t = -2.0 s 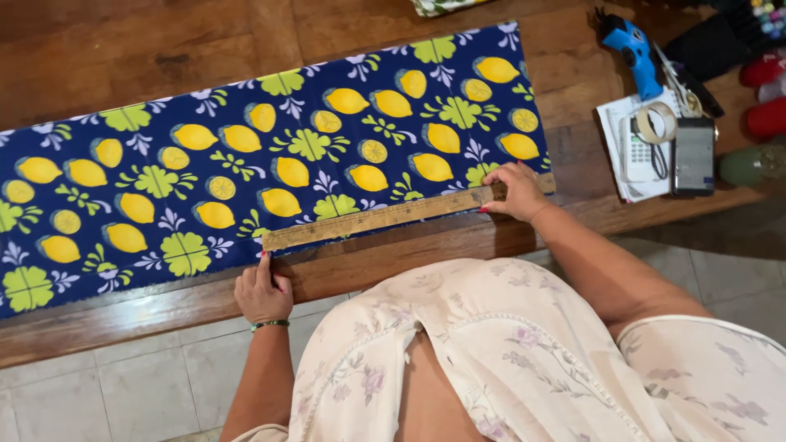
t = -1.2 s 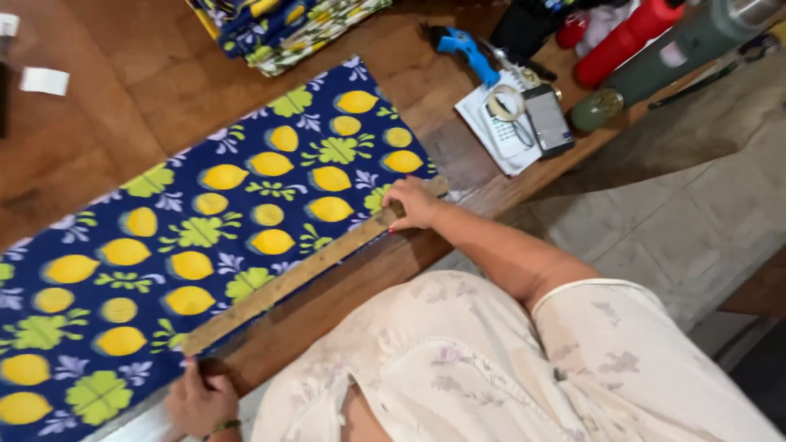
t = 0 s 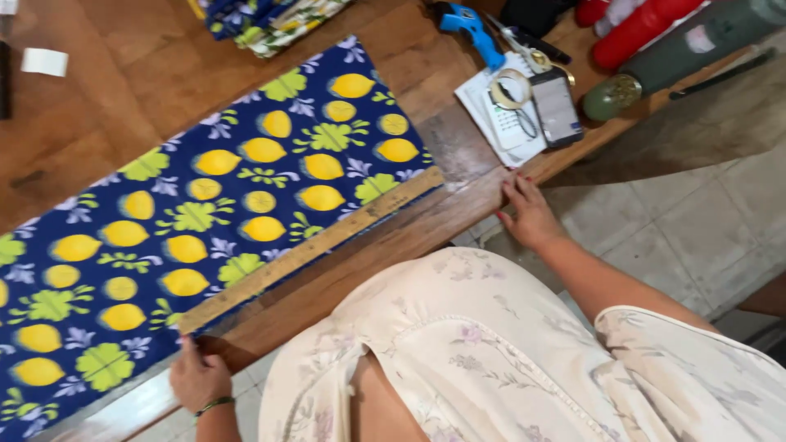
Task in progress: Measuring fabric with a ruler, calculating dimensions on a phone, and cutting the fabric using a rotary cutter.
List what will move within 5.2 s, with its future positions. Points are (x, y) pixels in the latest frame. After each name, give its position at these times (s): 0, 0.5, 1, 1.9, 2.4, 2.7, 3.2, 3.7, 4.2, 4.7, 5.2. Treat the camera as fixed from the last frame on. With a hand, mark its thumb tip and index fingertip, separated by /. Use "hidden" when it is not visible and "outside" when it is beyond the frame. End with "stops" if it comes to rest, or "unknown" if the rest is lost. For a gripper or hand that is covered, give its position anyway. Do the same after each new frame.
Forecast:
left hand: (208, 358)/(182, 336) (340, 316)/(301, 314) (329, 307)/(317, 314) (341, 313)/(319, 315) stops
right hand: (501, 214)/(507, 182) (563, 153)/(582, 115) (559, 151)/(578, 104) (562, 158)/(568, 121) (550, 145)/(562, 103) (549, 141)/(560, 100) (549, 143)/(560, 100) (548, 158)/(547, 125) (547, 173)/(562, 177) (525, 193)/(540, 184) (525, 194)/(538, 185)

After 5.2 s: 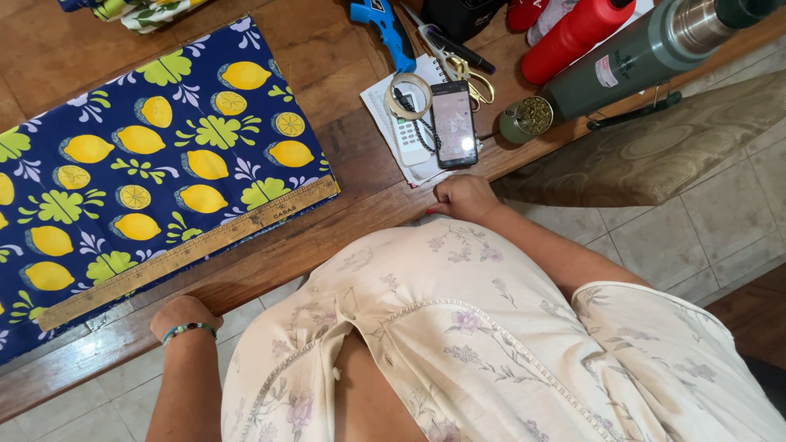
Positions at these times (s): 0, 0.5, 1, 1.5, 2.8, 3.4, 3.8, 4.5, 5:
wooden ruler: (189, 252) (189, 252) (189, 252) (189, 252) (189, 252) (186, 248) (205, 240) stops
left hand: (211, 323)/(195, 322) (211, 321)/(195, 321) (209, 323)/(196, 324) (202, 311)/(195, 313) (78, 330)/(51, 317) (71, 336)/(56, 317) (93, 339)/(61, 323) (64, 371)/(44, 332) (71, 363)/(51, 327)
right hand: (430, 212)/(445, 203) (431, 212)/(447, 204) (431, 212)/(446, 204) (432, 211)/(447, 203) (340, 205)/(340, 167) (336, 201)/(342, 170) (311, 202)/(298, 178) (310, 203)/(298, 183) (317, 209)/(296, 185)

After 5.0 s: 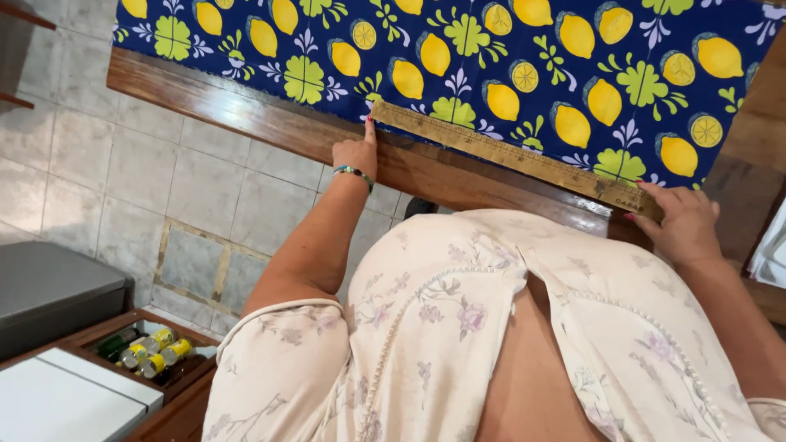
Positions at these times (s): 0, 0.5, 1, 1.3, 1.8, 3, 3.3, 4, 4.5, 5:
wooden ruler: (513, 157) (519, 159) (460, 141) (442, 133) (441, 127) (446, 125) (442, 124) (446, 132) stops
left hand: (362, 157)/(370, 119) (358, 162)/(369, 121) (362, 160)/(373, 123) (361, 160)/(373, 123) (358, 161)/(371, 122) (356, 164)/(369, 122) (355, 165)/(367, 122) (305, 133)/(307, 96) (307, 141)/(308, 101) (297, 139)/(302, 101)
right hand: (636, 217)/(641, 183) (638, 214)/(646, 188) (578, 199)/(583, 172) (552, 189)/(555, 166) (550, 177)/(552, 150) (559, 173)/(557, 145) (552, 172)/(558, 140) (537, 220)/(548, 216) (532, 216)/(544, 215) (642, 216)/(645, 212)

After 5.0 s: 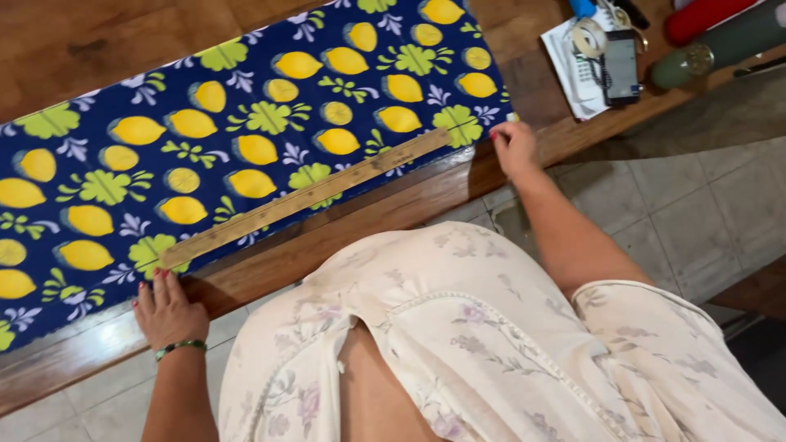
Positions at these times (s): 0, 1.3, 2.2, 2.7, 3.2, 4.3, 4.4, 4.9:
small white tailor's chalk: (512, 118) hidden (538, 165) (283, 218) (176, 276) (155, 280) stops
left hand: (193, 306)/(169, 271) (490, 160)/(495, 119) (370, 215)/(368, 187) (193, 306)/(152, 285) (178, 321)/(146, 289) (195, 306)/(163, 281) stops
right hand: (492, 134)/(491, 130) (505, 124)/(508, 118) (540, 162)/(542, 150) (294, 208)/(294, 201) (190, 262)/(185, 261) (164, 268)/(167, 264) stops

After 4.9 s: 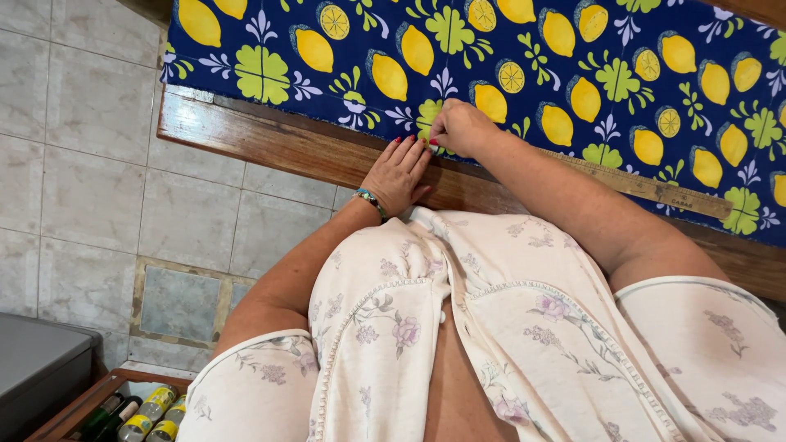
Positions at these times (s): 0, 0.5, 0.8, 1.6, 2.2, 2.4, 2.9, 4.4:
wooden ruler: (587, 173) (587, 173) (587, 173) (583, 170) (606, 176) (567, 90) (454, 59) (446, 75)
left hand: (432, 188)/(429, 153) (432, 188)/(432, 150) (430, 188)/(431, 149) (445, 191)/(436, 133) (434, 173)/(430, 127) (443, 165)/(443, 136) (438, 193)/(440, 189) (430, 199)/(392, 208)
right hand: (434, 140)/(436, 139) (436, 141)/(436, 138) (435, 134)/(435, 123) (621, 193)/(621, 160) (632, 188)/(629, 184) (616, 144)/(620, 131) (447, 62)/(451, 62) (534, 200)/(530, 213)

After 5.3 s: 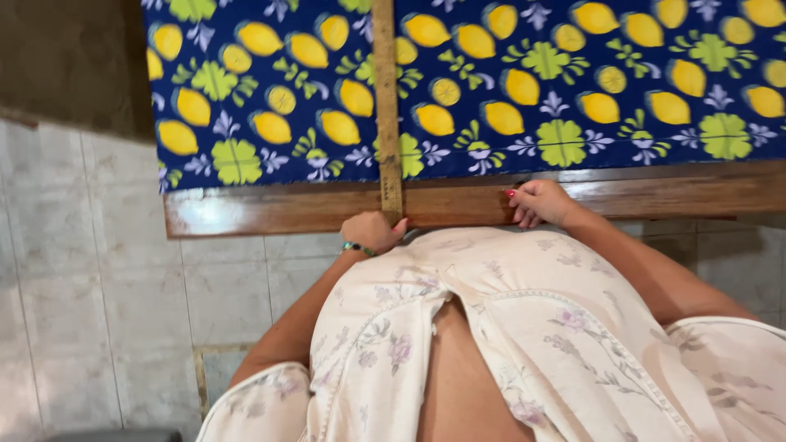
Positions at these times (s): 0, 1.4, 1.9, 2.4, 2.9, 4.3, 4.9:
wooden ruler: (387, 88) (368, 93) (368, 93) (368, 93) (368, 93) (384, 111) (382, 99)
black marker pen: hidden outside outside outside (783, 122) (429, 141) (415, 145)
right hand: (510, 193)/(510, 204) outside outside outside (767, 131)/(758, 118) (426, 158)/(414, 157) (411, 162)/(402, 163)

